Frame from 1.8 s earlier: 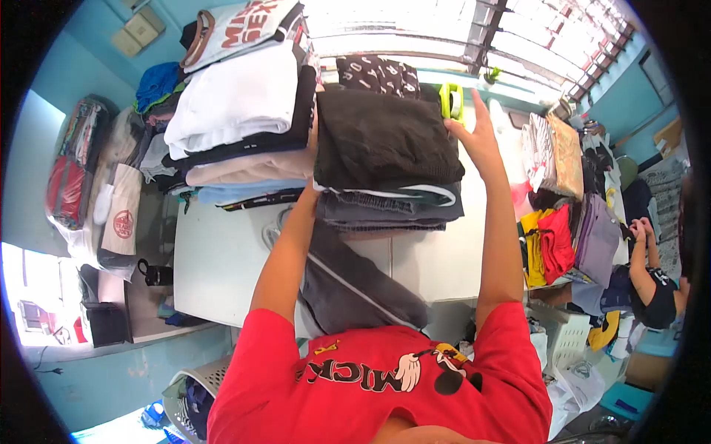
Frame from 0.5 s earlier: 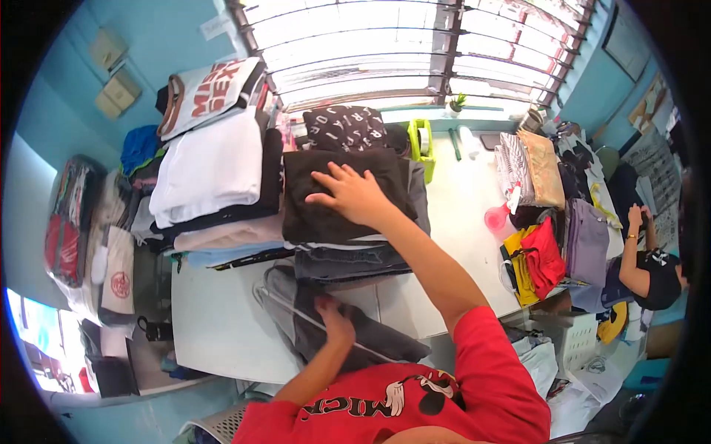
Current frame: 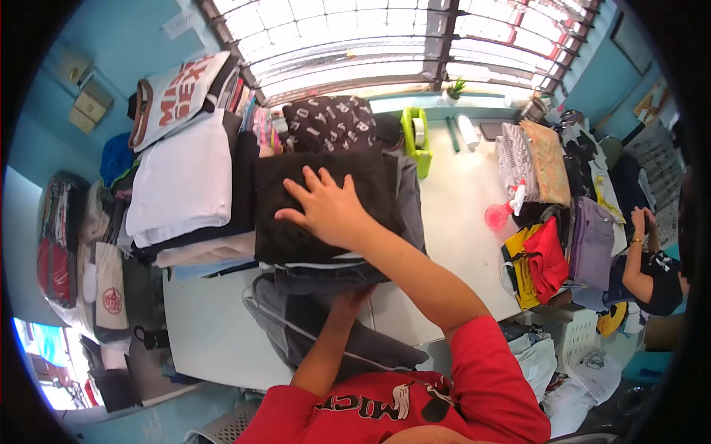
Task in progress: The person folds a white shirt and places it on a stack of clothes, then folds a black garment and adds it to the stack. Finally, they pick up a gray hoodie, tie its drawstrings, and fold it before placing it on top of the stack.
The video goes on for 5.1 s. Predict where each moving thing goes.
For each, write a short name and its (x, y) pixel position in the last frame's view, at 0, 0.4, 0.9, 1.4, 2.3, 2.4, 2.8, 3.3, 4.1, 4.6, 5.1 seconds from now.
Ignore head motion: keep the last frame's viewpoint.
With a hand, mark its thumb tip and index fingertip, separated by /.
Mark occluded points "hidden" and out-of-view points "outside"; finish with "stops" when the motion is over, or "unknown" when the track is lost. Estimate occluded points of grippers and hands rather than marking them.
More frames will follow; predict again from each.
stack of folded dark clothes: (333, 222) (333, 209) (344, 210) stops
two-tone gray zip hoodie: (317, 333) (317, 333) (317, 333) (331, 340) (308, 358) (302, 363) (314, 360) (310, 352) (318, 349) (304, 364) (248, 336)
left hand: (348, 267)/(360, 259) (362, 269)/(369, 264) (271, 323)/(260, 311) (277, 337)/(279, 332) (241, 373)/(233, 365) (243, 367)/(238, 359) (299, 330)/(285, 321) (282, 322)/(279, 317) (287, 395)/(282, 396) (244, 363)/(245, 354) (234, 356)/(225, 346)

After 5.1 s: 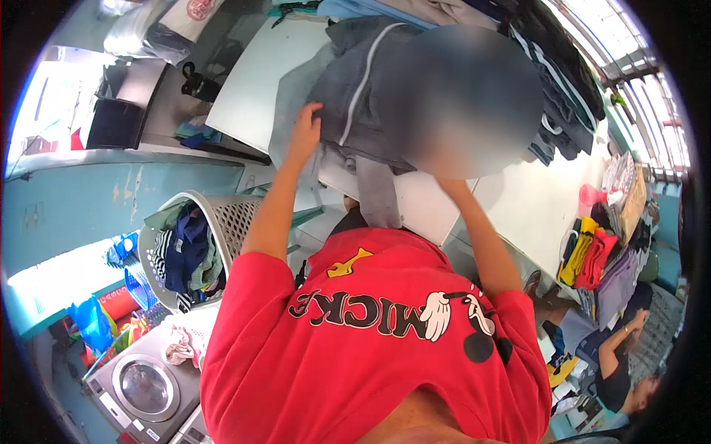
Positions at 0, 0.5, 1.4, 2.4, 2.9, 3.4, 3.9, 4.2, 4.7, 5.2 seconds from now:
two-tone gray zip hoodie: (361, 105) (336, 123) (349, 92) hidden hidden hidden (374, 151) (359, 150) (325, 133) (344, 125)
left hand: (319, 120)/(318, 103) (318, 139)/(300, 116) (309, 124)/(296, 118) unknown
right hand: (425, 155)/(428, 137) (411, 168)/(429, 150) (420, 24)/outside unknown

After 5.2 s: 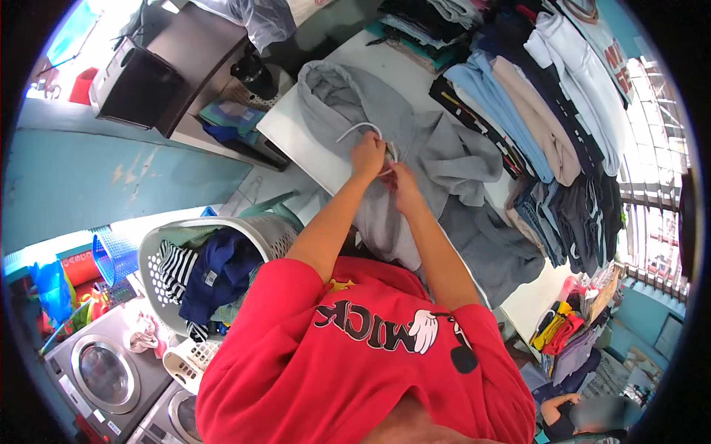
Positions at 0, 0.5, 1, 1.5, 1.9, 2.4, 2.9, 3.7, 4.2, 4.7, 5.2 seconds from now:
two-tone gray zip hoodie: (428, 200) (440, 217) (435, 200) (438, 189) (425, 201) (424, 203) (423, 203) (432, 201) stops
left hand: (380, 139)/(376, 138) (393, 180)/(389, 179) (391, 149)/(394, 146) (388, 145)/(393, 139) (377, 129)/(374, 128) (362, 120)/(360, 120) (355, 105)/(357, 112) (370, 126)/(371, 132) (363, 147)/(359, 144) (382, 124)/(387, 132) (396, 156)/(398, 153)
right hand: (392, 162)/(387, 166) (438, 146)/(431, 152) (397, 177)/(394, 181) (402, 149)/(400, 142) (418, 173)/(417, 163) (422, 184)/(421, 179) (423, 181)/(422, 180) (431, 171)/(426, 175) (431, 170)/(426, 174) (434, 168)/(427, 171) (433, 145)/(427, 150)

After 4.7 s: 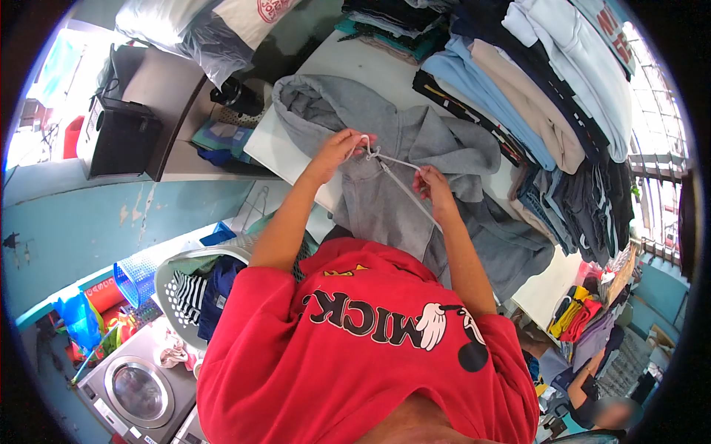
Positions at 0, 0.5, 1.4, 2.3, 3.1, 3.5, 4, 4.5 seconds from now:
left hand: (360, 135)/(367, 141) (381, 164)/(384, 159) (369, 153)/(376, 145) (355, 144)/(354, 138) (342, 186)/(339, 184) (357, 196)/(355, 185) (359, 191)/(353, 184) (331, 195)/(324, 191)
right hand: (423, 171)/(417, 175) (417, 148)/(412, 153) (392, 152)/(392, 148) (384, 169)/(388, 166) (393, 112)/(407, 109) (392, 121)/(401, 125) (398, 139)/(404, 121) (411, 135)/(417, 114)

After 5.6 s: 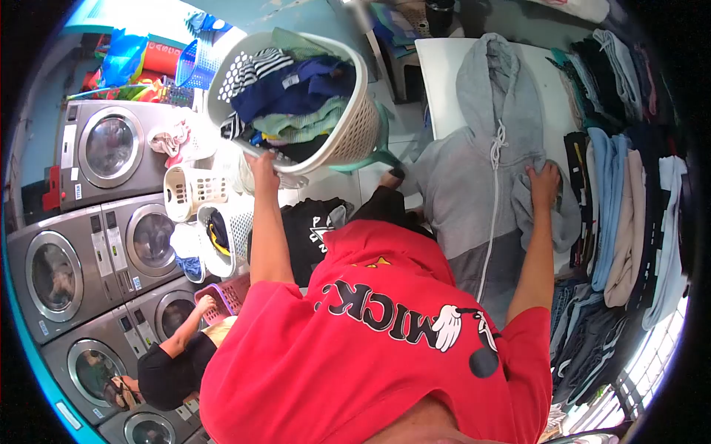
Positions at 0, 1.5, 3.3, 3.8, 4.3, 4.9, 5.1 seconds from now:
two-tone gray zip hoodie: (491, 228) (496, 221) hidden hidden hidden (511, 225) (506, 223)
white laundry basket with clothes: (294, 105) (311, 41) stops
left hand: (272, 154)/(252, 141) (482, 130)/(472, 124) unknown
right hand: (529, 168)/(546, 162) (548, 153)/(558, 152) unknown

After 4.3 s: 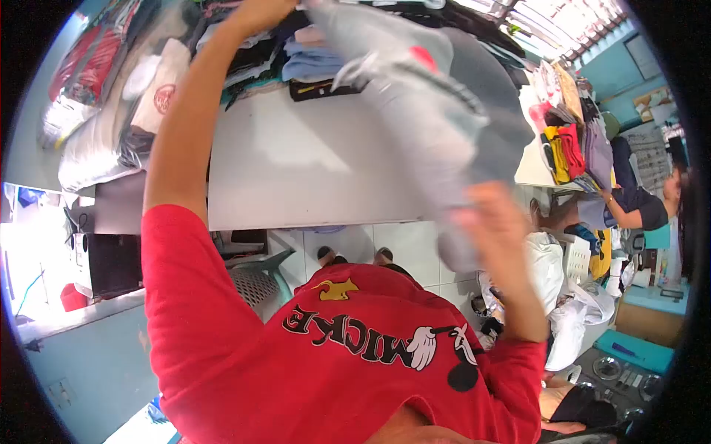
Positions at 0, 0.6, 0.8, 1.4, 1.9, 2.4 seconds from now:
two-tone gray zip hoodie: hidden (369, 161) (368, 165) (379, 173) (385, 176) (374, 176)

